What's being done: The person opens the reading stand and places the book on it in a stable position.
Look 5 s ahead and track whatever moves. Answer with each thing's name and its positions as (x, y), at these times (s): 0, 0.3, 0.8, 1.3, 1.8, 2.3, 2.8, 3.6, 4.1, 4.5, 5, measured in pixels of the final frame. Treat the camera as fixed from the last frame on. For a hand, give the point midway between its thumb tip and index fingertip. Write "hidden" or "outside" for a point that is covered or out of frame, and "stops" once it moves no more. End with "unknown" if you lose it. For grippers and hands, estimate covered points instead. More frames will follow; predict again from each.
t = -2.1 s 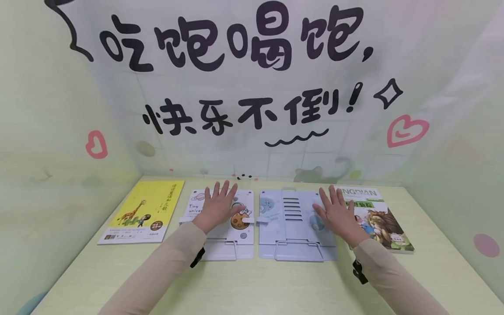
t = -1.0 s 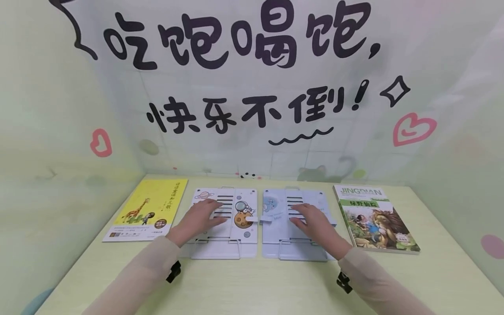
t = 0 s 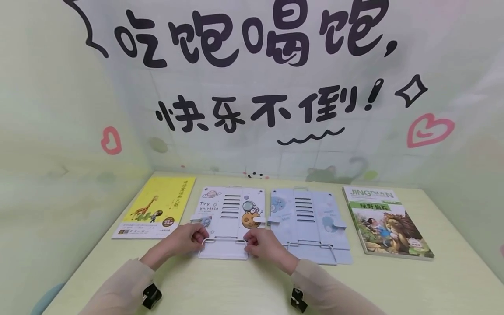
left hand: (199, 244) (200, 244) (198, 243) (197, 245) (196, 246) (194, 250) (190, 221) (189, 207) stops
right hand: (238, 245) (238, 245) (237, 245) (237, 244) (237, 245) (237, 249) (253, 221) (258, 207) stops

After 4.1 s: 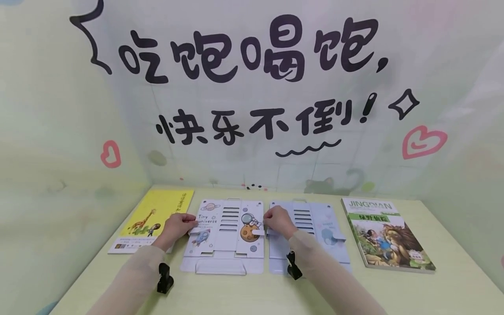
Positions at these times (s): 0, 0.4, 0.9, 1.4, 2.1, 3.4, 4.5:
left hand: (190, 222) (190, 221) (190, 219) (188, 216) (185, 214) (182, 213) (231, 184)

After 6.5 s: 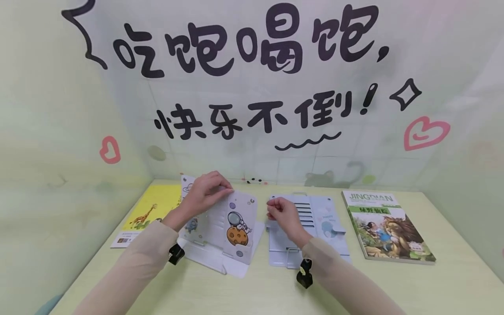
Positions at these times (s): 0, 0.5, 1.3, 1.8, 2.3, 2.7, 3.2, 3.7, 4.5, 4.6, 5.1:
white reading stand with astronaut print: (219, 223) (211, 228) (208, 238) (208, 239) (205, 240) (205, 242) (205, 242) (203, 240) (207, 232) (206, 232) (202, 231)
left hand: (225, 190) (216, 198) (206, 208) (204, 210) (201, 212) (200, 213) (201, 213) (200, 207) (199, 195) (198, 193) (191, 189)
right hand: (261, 206) (257, 203) (251, 207) (253, 210) (254, 208) (252, 208) (252, 208) (252, 207) (258, 209) (259, 211) (256, 217)

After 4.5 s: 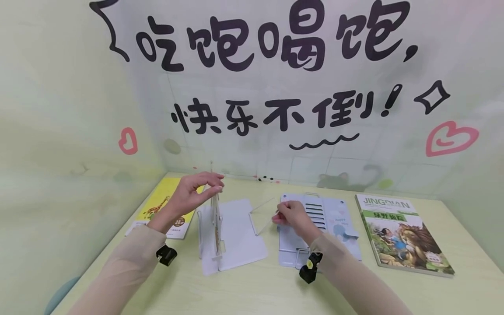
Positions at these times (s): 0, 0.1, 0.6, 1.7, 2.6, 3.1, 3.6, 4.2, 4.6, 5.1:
white reading stand with astronaut print: (219, 227) (218, 227) (214, 226) (218, 227) (223, 226) (224, 226) (226, 225) (229, 224) stops
left hand: (214, 191) (212, 188) (206, 184) (216, 186) (226, 189) (231, 190) (237, 192) (243, 195) (247, 197) (248, 197)
right hand: (270, 208) (270, 209) (268, 216) (245, 238) (244, 241) stops

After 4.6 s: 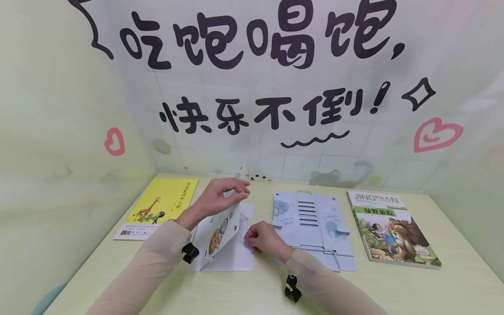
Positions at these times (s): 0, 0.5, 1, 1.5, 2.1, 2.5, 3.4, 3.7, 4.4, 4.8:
white reading stand with astronaut print: (222, 225) (223, 225) (224, 226) (226, 224) (225, 221) (226, 219) (223, 218) (222, 214) (220, 206) (217, 204)
left hand: (239, 197) (240, 197) (241, 198) (241, 193) (224, 174) (227, 179) (216, 177) (205, 177) (183, 183) (177, 188)
right hand: (238, 243) (239, 243) (240, 243) (235, 253) (214, 255) (213, 251) (224, 245) (234, 234) (246, 209) (246, 202)

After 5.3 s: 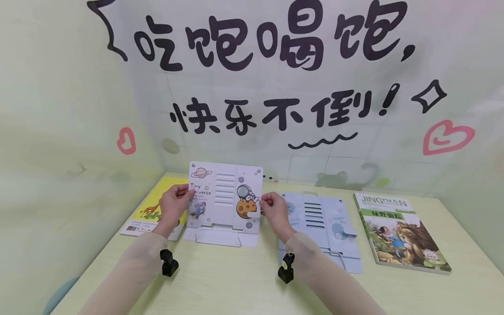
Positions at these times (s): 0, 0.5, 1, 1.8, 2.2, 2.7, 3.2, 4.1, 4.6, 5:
yellow book with giraffe cover: (160, 204) (160, 204) (160, 204) (161, 207) (161, 207) (161, 207) (159, 209) (150, 205) (138, 202) (150, 198)
left hand: (186, 188) (186, 188) (182, 188) (134, 210) (133, 214) (132, 216) (128, 220) (110, 224) (95, 226) (107, 221)
right hand: (253, 200) (254, 200) (256, 195) (175, 246) (168, 245) (167, 243) (170, 242) (167, 246) (166, 233) (182, 207)

